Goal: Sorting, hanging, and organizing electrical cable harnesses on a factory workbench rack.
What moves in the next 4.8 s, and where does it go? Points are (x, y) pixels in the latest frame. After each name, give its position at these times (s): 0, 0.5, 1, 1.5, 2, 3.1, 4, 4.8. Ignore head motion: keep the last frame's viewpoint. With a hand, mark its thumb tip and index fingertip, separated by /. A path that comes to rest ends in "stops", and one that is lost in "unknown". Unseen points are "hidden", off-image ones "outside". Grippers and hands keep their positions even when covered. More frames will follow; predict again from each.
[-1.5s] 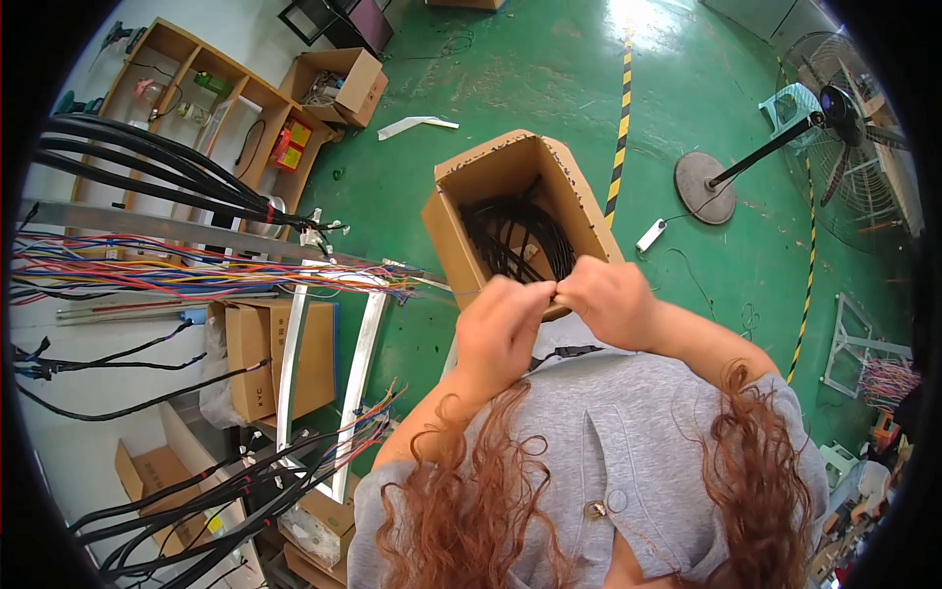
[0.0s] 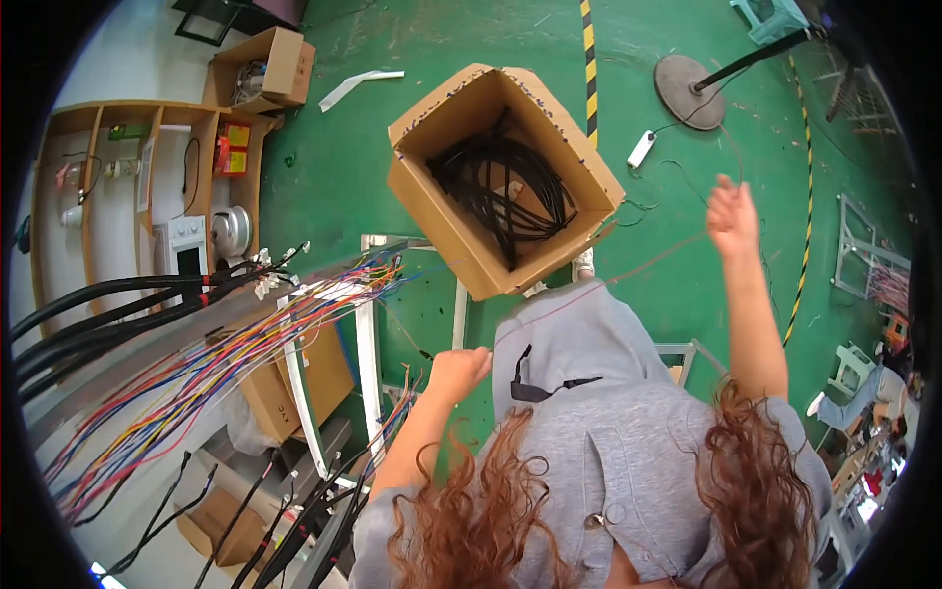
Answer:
thin reddish pull wire: (611, 281) (597, 280) (598, 270) (598, 257) (598, 236) (508, 406) (510, 372) (576, 427)
long black cable sleeve: hidden hidden hidden (516, 188) (462, 190) (472, 403) (529, 481) (535, 456)
left hand: (491, 361)/(476, 368) (497, 289)/(490, 283) (477, 216)/(474, 213) (519, 206)/(519, 204) (396, 184)/(425, 194) (524, 442)/(531, 436) (579, 443)/(571, 447) (571, 450)/(559, 446)
right hand: (737, 180)/(719, 175) (633, 292)/(632, 305) (642, 320)/(636, 332) (638, 309)/(634, 325) (618, 269)/(598, 264) (557, 396)/(527, 421) (578, 429)/(572, 419) (595, 388)/(578, 412)

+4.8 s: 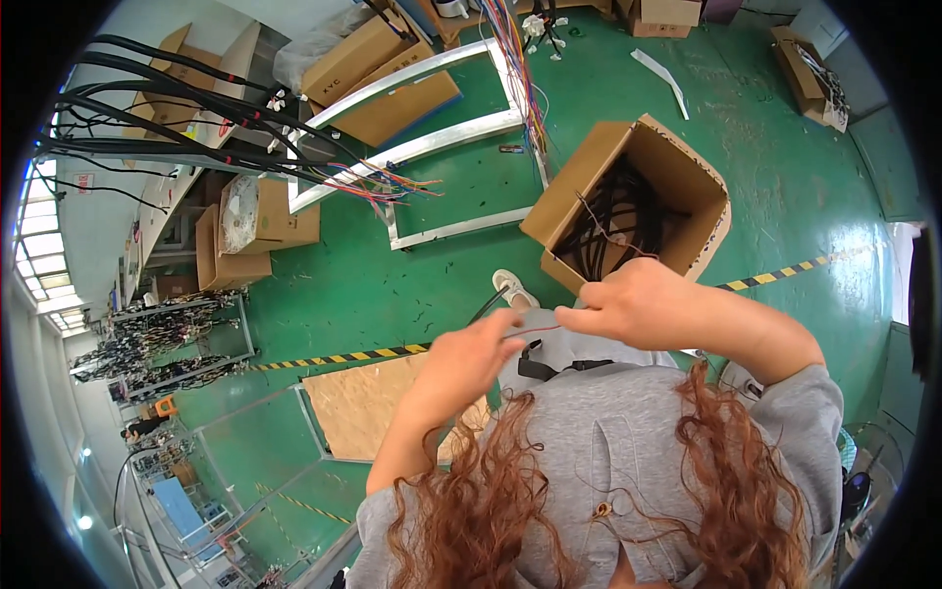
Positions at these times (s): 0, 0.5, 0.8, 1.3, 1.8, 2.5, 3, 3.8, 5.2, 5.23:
thin reddish pull wire: (548, 327) (544, 343) (527, 342) (532, 344) (541, 334) (530, 315) (543, 303) (552, 309) (569, 270) (569, 266)
long black cable sleeve: (487, 305) (537, 300) (460, 328) (523, 320) (515, 325) hidden hidden (537, 336) (533, 362) (533, 363)
left hand: (512, 337)/(506, 325) (525, 354)/(504, 349) (511, 358)/(491, 351) (521, 354)/(508, 352) (505, 355)/(488, 354) (531, 339)/(517, 336) (506, 322)/(501, 315) (505, 333)/(489, 329) (552, 328)/(564, 312) (550, 321)/(560, 310)
right hand: (603, 322)/(578, 315) (571, 337)/(566, 329) (575, 341)/(568, 333) (557, 347)/(553, 334) (574, 338)/(577, 325) (562, 336)/(557, 325) (592, 308)/(586, 298) (576, 310)/(576, 297) (616, 224)/(594, 227) (612, 221)/(591, 221)

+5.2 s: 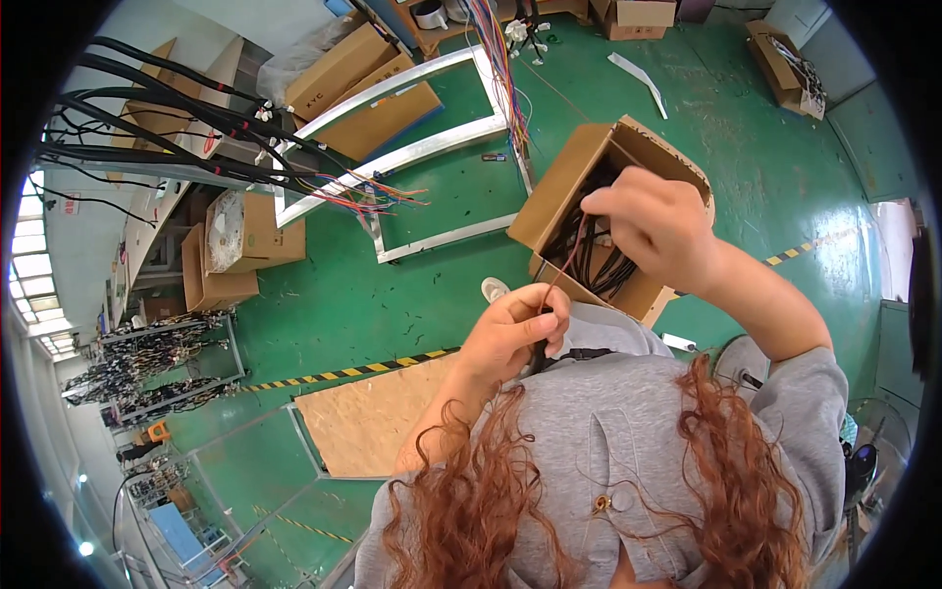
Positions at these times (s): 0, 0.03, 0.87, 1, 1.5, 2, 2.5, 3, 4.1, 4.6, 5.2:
thin reddish pull wire: (570, 258) (570, 254) (531, 257) (529, 244) (549, 103) (527, 128) (527, 133) (514, 241) (529, 188) (474, 133) (566, 175)
long black cable sleeve: (539, 353) (539, 354) (510, 215) (510, 225) (507, 271) (502, 329) (472, 305) (478, 346) (545, 322) (611, 299) (650, 400)
left hand: (557, 317)/(565, 303) (554, 311)/(562, 301) (502, 269)/(509, 285) (521, 265)/(518, 279) (477, 241)/(513, 258) (390, 210)/(499, 245) (402, 214)/(504, 223) (466, 217)/(504, 222) (506, 199)/(517, 250) (507, 115)/(519, 132) (577, 193)/(592, 211)
right hand: (613, 210)/(593, 213) (610, 207)/(590, 207) (580, 248)/(587, 231) (573, 227)/(570, 213) (519, 242)/(517, 225) (489, 261)/(489, 250) (482, 261)/(486, 245) (531, 255)/(498, 223) (591, 174)/(607, 166) (684, 401)/(692, 405) (676, 588)/outside

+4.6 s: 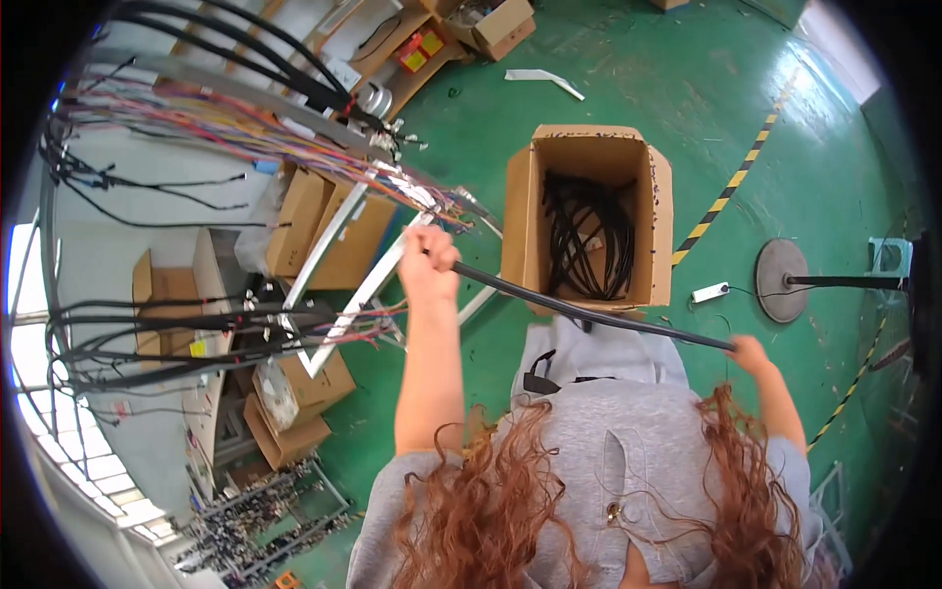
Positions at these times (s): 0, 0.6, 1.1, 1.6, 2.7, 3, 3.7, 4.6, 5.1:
thin reddish pull wire: (397, 247) (498, 227) (494, 249) (826, 446) hidden hidden hidden (789, 378) (817, 388)
long black cable sleeve: (586, 314) (682, 376) (700, 366) (719, 322) (639, 303) (688, 356) (555, 283) (560, 266) (493, 250)
left hand: (405, 224)/(419, 234) (520, 233)/(541, 241) (523, 261)/(545, 256) (536, 253)/(545, 259) (327, 218)/(360, 207) (503, 189)/(502, 223) (492, 174)/(508, 196) (286, 170)/(289, 157) (187, 219)/(189, 208)
right hand: (724, 354)/(733, 352) (798, 530)/(790, 544) (820, 486)/(814, 494) (820, 451)/(816, 461) (849, 463)/(849, 467) (726, 305)/(728, 266) (538, 315)/(549, 304) (855, 441)/(856, 435) unknown

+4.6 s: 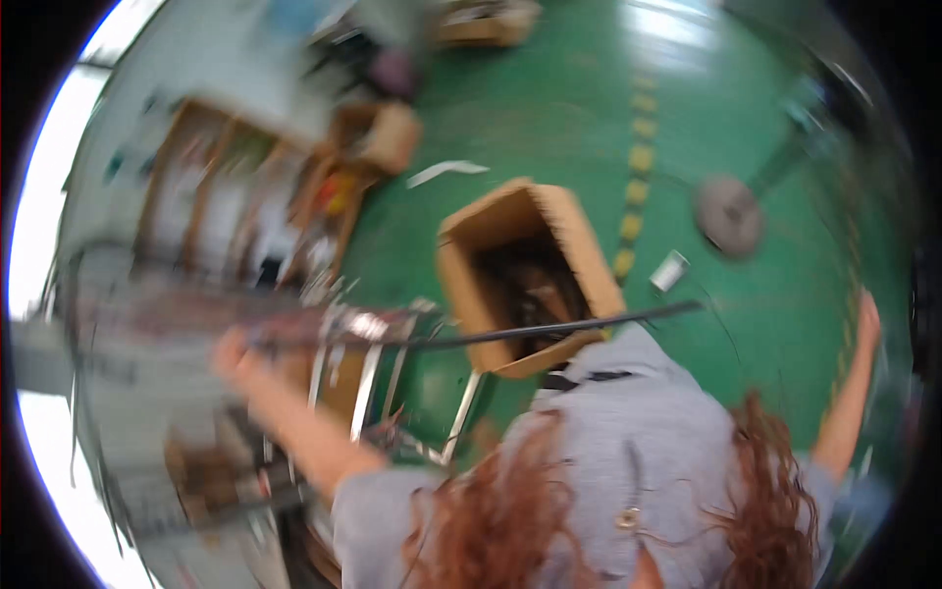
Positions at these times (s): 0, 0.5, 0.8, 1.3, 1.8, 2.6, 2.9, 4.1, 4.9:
thin reddish pull wire: (765, 299) (780, 293) (794, 294) (754, 370) (670, 331) (591, 363) (591, 351) stops
long black cable sleeve: (478, 337) (443, 346) (486, 336) (456, 349) (415, 363) (387, 343) stops
left hand: (247, 347)/(245, 338) (195, 398)/(194, 389) (425, 306)/(410, 283) (689, 361)/(688, 367) (619, 376)/(626, 365) (578, 381)/(580, 377) (575, 357)/(562, 394) (579, 371)/(578, 364) (581, 376)/(583, 374)
right hand: (868, 298)/(866, 293) (902, 275)/(897, 282) (913, 293)/(911, 281) (833, 382)/(845, 338) (649, 380)/(648, 393) (594, 381)/(601, 398) (591, 382)/(601, 381) (595, 372)/(602, 394) (600, 359)/(607, 364)

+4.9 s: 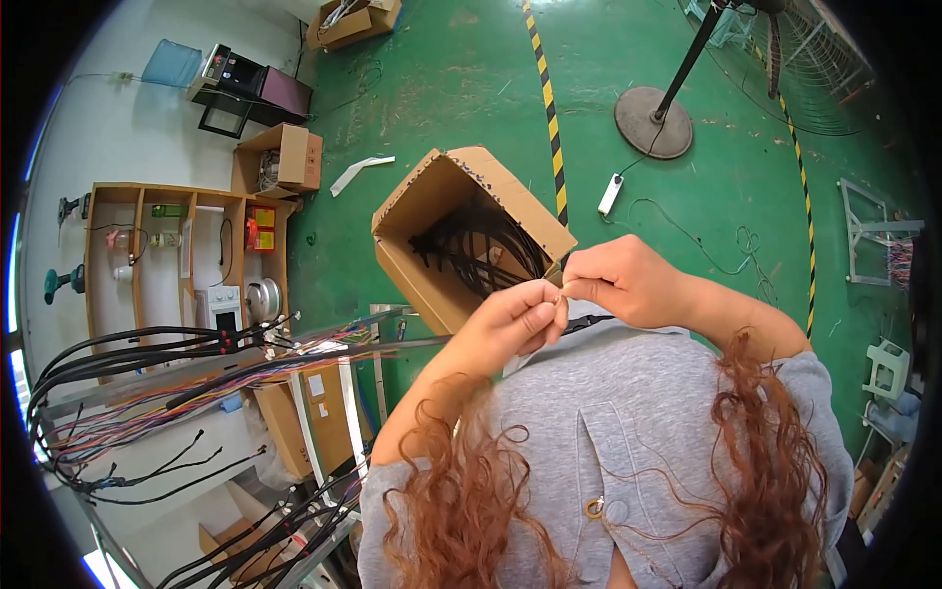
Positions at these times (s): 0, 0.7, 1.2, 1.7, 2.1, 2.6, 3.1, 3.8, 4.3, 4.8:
thin reddish pull wire: (561, 289) (574, 271) (569, 274) (605, 236) (624, 194) (622, 218) hidden hidden hidden (147, 463)
long black cable sleeve: (339, 352) (349, 357) (353, 352) (371, 388) (447, 344) (360, 353) (252, 415) (207, 455) (214, 469) (215, 473)
multicolored wire bundle: hidden hidden hidden hidden hidden hidden hidden (147, 442) (140, 452) (122, 324)
left hand: (555, 317)/(556, 314) (547, 286)/(559, 308) (557, 281)/(566, 290) (565, 291)/(545, 286) (426, 345)/(420, 352) (225, 404)/(207, 400) (160, 415)/(148, 399) (149, 447)/(143, 433) (155, 454)/(159, 450) (155, 471)/(159, 461)
right hand: (569, 290)/(578, 294) (586, 267)/(593, 258) (590, 274)/(579, 264) (647, 186)/(659, 199) (679, 149)/(690, 157) (649, 199)/(656, 202) (272, 193)/(283, 201) (121, 431)/(125, 421) (131, 454)/(139, 453) (121, 327)/(130, 319)

